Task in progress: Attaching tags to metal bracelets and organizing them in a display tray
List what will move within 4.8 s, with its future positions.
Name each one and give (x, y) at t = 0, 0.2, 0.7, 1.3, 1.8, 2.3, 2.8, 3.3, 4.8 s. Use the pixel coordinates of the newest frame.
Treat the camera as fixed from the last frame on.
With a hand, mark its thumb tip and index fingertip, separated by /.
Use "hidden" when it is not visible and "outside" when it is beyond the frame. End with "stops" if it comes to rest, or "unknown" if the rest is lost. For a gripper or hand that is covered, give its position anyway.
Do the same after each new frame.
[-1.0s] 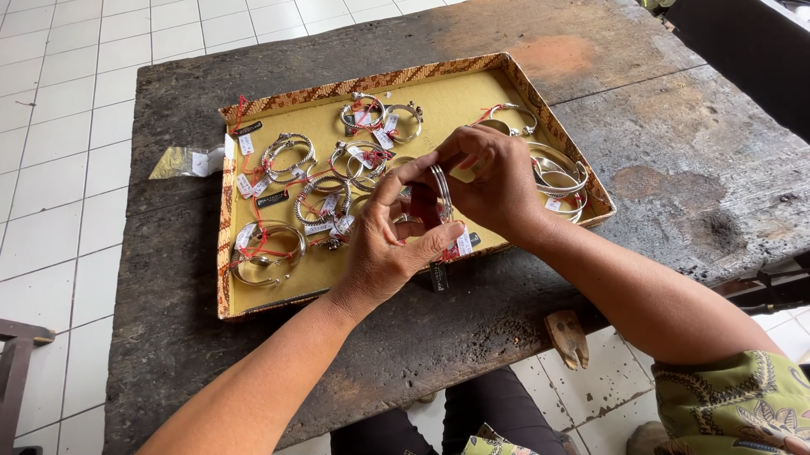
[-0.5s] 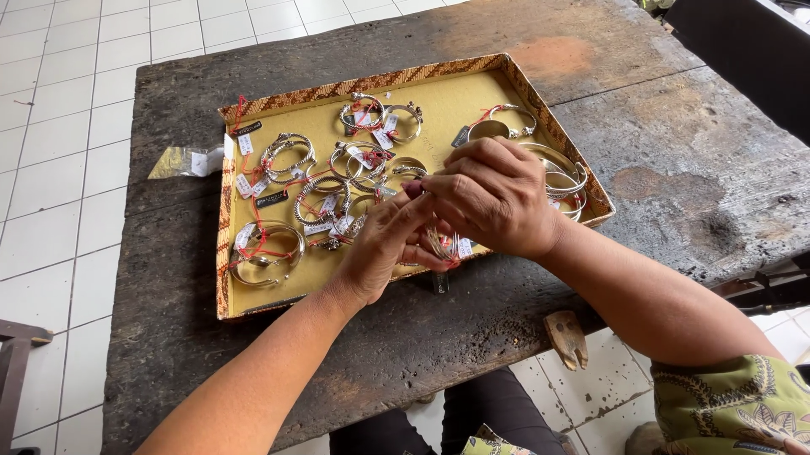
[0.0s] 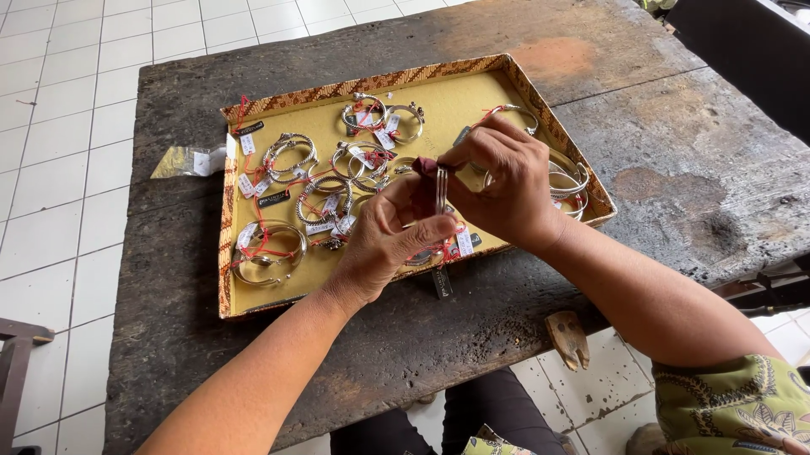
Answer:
silver multi-band bracelet with tags: (437, 209) (434, 217) (432, 202) (431, 204) (427, 204) (429, 224) (429, 203) (428, 204) (439, 213)
left hand: (456, 223)/(449, 191) (438, 199)/(454, 211) (444, 214)/(451, 196) (443, 215)/(451, 197) (468, 243)/(440, 187) (432, 200)/(452, 196) (434, 206)/(450, 217) (466, 243)/(445, 196) (449, 216)/(451, 224)
right hand: (433, 160)/(447, 164) (442, 173)/(440, 181) (432, 160)/(445, 159) (436, 163)/(447, 165) (425, 176)/(437, 165) (426, 178)/(433, 184) (434, 161)/(442, 160) (428, 170)/(437, 164) (439, 170)/(432, 171)

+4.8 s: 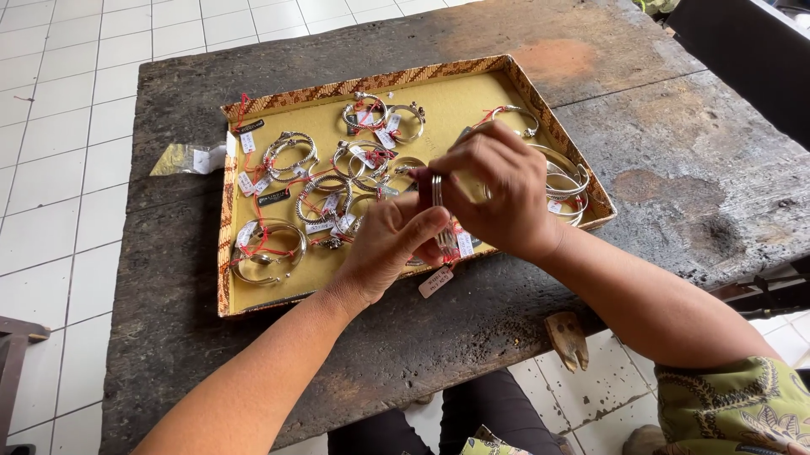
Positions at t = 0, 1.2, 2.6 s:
silver multi-band bracelet with tags: (439, 212) (438, 205) (398, 185)
small maroon polishing cloth: (424, 182) (428, 180) (423, 223)
left hand: (449, 215)/(451, 224) (462, 237)/(453, 202) (379, 165)/(402, 147)
right hand: (439, 169)/(432, 170) (436, 171)/(440, 162) (422, 220)/(421, 212)

